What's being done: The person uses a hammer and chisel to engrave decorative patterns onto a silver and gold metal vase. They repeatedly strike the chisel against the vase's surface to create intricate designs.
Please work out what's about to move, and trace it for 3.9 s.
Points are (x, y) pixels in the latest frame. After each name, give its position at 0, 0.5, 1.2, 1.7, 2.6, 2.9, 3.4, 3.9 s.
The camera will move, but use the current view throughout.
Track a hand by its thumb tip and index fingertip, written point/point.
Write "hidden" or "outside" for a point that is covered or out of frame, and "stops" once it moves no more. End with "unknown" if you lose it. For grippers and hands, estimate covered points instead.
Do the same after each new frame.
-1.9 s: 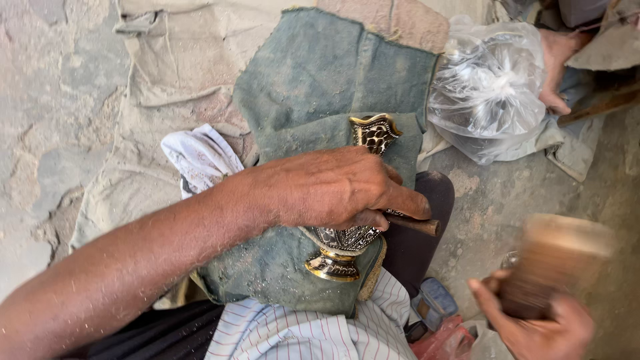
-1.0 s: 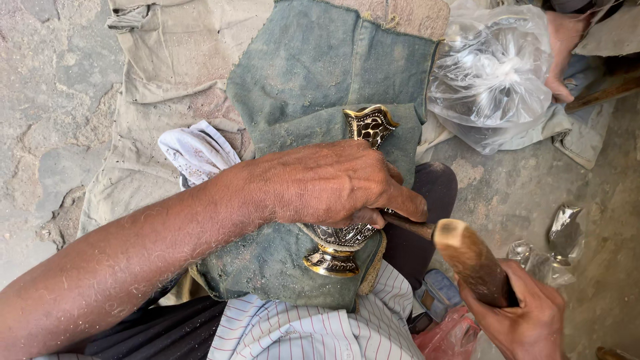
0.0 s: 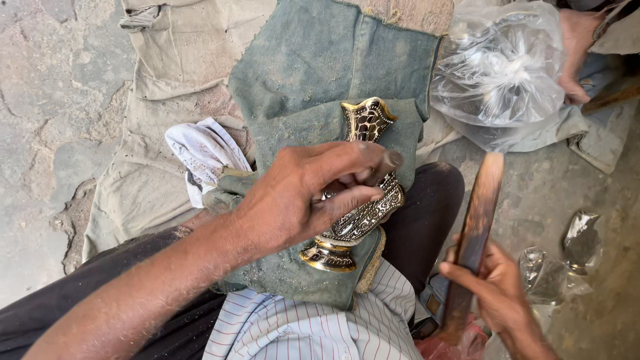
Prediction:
wooden mallet stick: (473, 245) (521, 158) (509, 131) (584, 115) (525, 204) (484, 200) (576, 198) (532, 159)
small metal chisel: (375, 172) (349, 171) (350, 179) (378, 173) (396, 189) (392, 192) (380, 160) (407, 183)
left hand: (376, 200)/(387, 165) (366, 191)/(349, 173) (367, 190)/(356, 169) (382, 200)/(385, 154) (389, 211)/(403, 173) (393, 209)/(410, 179) (387, 193)/(374, 173) (406, 206)/(412, 166)
right hand: (447, 266)/(456, 242) (533, 219)/(542, 193) (532, 195)/(545, 187) (528, 201)/(543, 205) (511, 242)/(528, 235) (498, 253)/(510, 237) (545, 206)/(547, 196) (524, 213)/(526, 184)

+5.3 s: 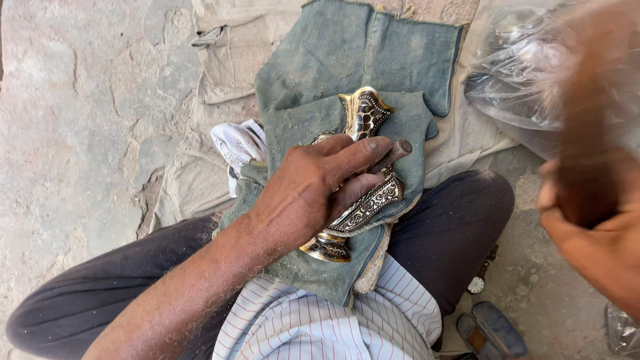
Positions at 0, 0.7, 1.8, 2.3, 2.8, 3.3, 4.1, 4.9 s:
wooden mallet stick: (592, 125) (605, 128) (612, 164) (571, 148) (604, 200) (514, 192) (622, 157) (579, 156)
small metal chisel: (385, 160) (379, 160) (387, 160) (387, 169) (391, 176) (349, 167) (366, 171) (304, 187)
left hand: (379, 185)/(389, 144) (378, 185)/(387, 142) (379, 185)/(388, 146) (383, 187)/(391, 153) (386, 193)/(398, 158) (352, 198)/(354, 163) (364, 194)/(371, 156) (319, 207)/(306, 185)
right hand: (538, 210)/(539, 171) (544, 198)/(556, 166) (559, 200)/(565, 162) (544, 212)/(551, 184) (536, 201)/(548, 184) (471, 234)/(483, 207) (533, 192)/(531, 164) (509, 225)/(520, 196)

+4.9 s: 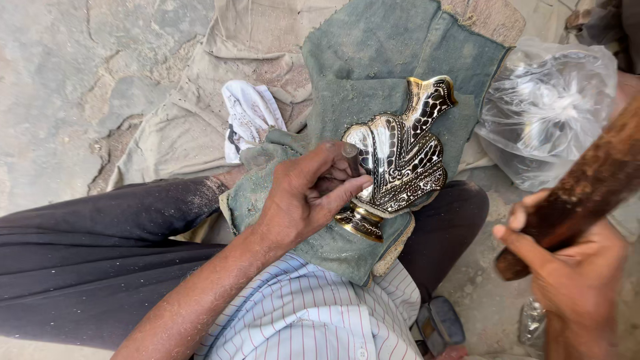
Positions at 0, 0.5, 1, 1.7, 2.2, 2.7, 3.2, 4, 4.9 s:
wooden mallet stick: (580, 190) (514, 165) (510, 157) (544, 136) (568, 149) (507, 179) (556, 164) (634, 75) (523, 136)
small metal chisel: (353, 163) (366, 163) (367, 160) (369, 165) (374, 168) (375, 171) (374, 176) (358, 151) (355, 149)
left hand: (365, 187)/(356, 162) (370, 186)/(364, 153) (372, 185)/(368, 149) (371, 188)/(377, 155) (370, 193)/(381, 157) (370, 194)/(381, 158) (370, 193)/(384, 160) (365, 178)/(358, 140) (363, 173)/(353, 137)
right hand: (506, 236)/(524, 213) (600, 210)/(594, 160) (587, 213)/(574, 166) (570, 209)/(575, 174) (574, 211)/(559, 176) (562, 206)/(565, 176) (557, 202)/(569, 177) (587, 162)/(593, 139) (595, 168)/(597, 148)

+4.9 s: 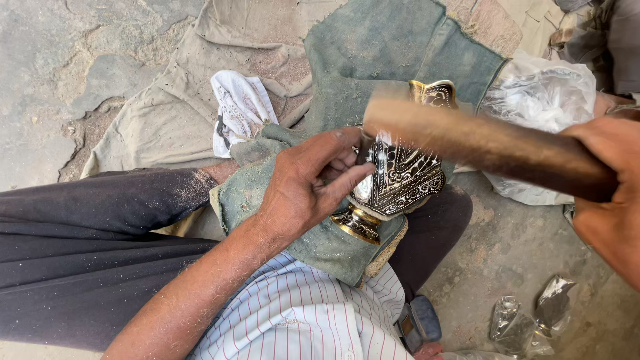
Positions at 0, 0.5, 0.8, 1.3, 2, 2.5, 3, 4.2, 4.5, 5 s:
wooden mallet stick: (505, 150) (511, 128) (624, 147) (534, 123) (525, 139) (507, 167) (528, 149) (620, 204) (586, 99) (615, 107)
small metal chisel: (363, 150) (366, 152) (368, 152) (355, 161) (376, 162) (380, 166) (382, 169) (363, 156) (364, 157) (375, 174)
left hand: (369, 175)/(362, 138) (369, 175)/(367, 136) (370, 178)/(369, 137) (373, 181)/(358, 148) (379, 191)/(377, 151) (382, 191)/(382, 151) (385, 193)/(389, 157) (374, 182)/(358, 161) (376, 180)/(359, 163) (380, 198)/(385, 166)
right hand: (565, 184)/(569, 166) (581, 192)/(582, 168) (571, 189)/(572, 164) (577, 207)/(576, 179) (582, 218)/(575, 185) (585, 220)/(568, 184) (558, 204)/(557, 170) (576, 203)/(584, 196) (565, 207)/(570, 193) (553, 217)/(558, 200)

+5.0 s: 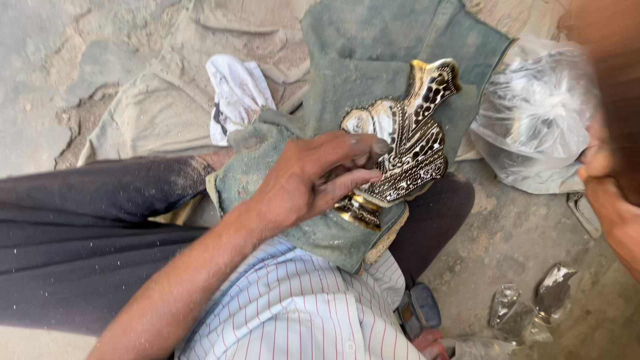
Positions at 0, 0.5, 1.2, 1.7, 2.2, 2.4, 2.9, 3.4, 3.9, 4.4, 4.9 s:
wooden mallet stick: (618, 90) (590, 172) (569, 271) (542, 158) (570, 29) outside (521, 41) (579, 5) (524, 88) (536, 60) (557, 23)
small metal chisel: (370, 158) (379, 171) (192, 150) (267, 124) (351, 58) (363, 51) (369, 56) (372, 59) (375, 64) (376, 64) (370, 59)
left hand: (375, 183)/(381, 150) (375, 191)/(392, 157) (201, 170)/(196, 141) (282, 143)/(275, 114) (368, 86)/(350, 65) (374, 87)/(363, 42) (375, 89)/(370, 43) (376, 93)/(376, 39) (377, 96)/(379, 44) (378, 96)/(382, 50) (374, 92)/(374, 43)
right hand: (552, 203)/(557, 186) (558, 211)/(568, 203) (444, 232)/(494, 226) (432, 202)/(462, 178) (531, 123)/(552, 114) (556, 74)/(554, 42) (559, 85)/(556, 68) (553, 107)/(560, 105) (553, 120)/(564, 114) (551, 126)/(564, 117) (556, 104)/(570, 94)

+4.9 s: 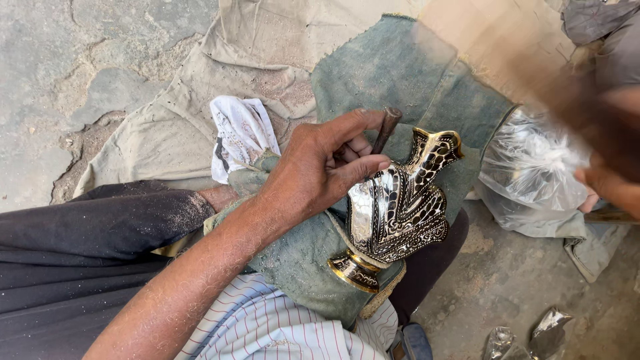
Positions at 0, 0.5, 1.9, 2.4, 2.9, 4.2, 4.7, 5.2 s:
wooden mallet stick: (560, 90) (574, 73) (552, 203) (499, 225) (566, 220) (614, 288) (629, 192) (554, 98)
small metal chisel: (383, 135) (373, 140) (387, 177) (388, 182) (388, 184) (384, 157) (391, 163) (348, 150)
left hand: (384, 167)/(388, 121) (377, 171)/(381, 125) (374, 200)/(400, 163) (379, 202)/(409, 168) (379, 202)/(405, 174) (379, 187)/(393, 148) (384, 189)/(402, 144) (368, 172)/(347, 147)
right hand: (554, 167)/(568, 158) (546, 164)/(563, 152) (503, 261)/(530, 244) (509, 279)/(523, 263) (501, 270)/(526, 253) (588, 250)/(605, 251) (580, 220)/(574, 188) (567, 175)/(566, 176)

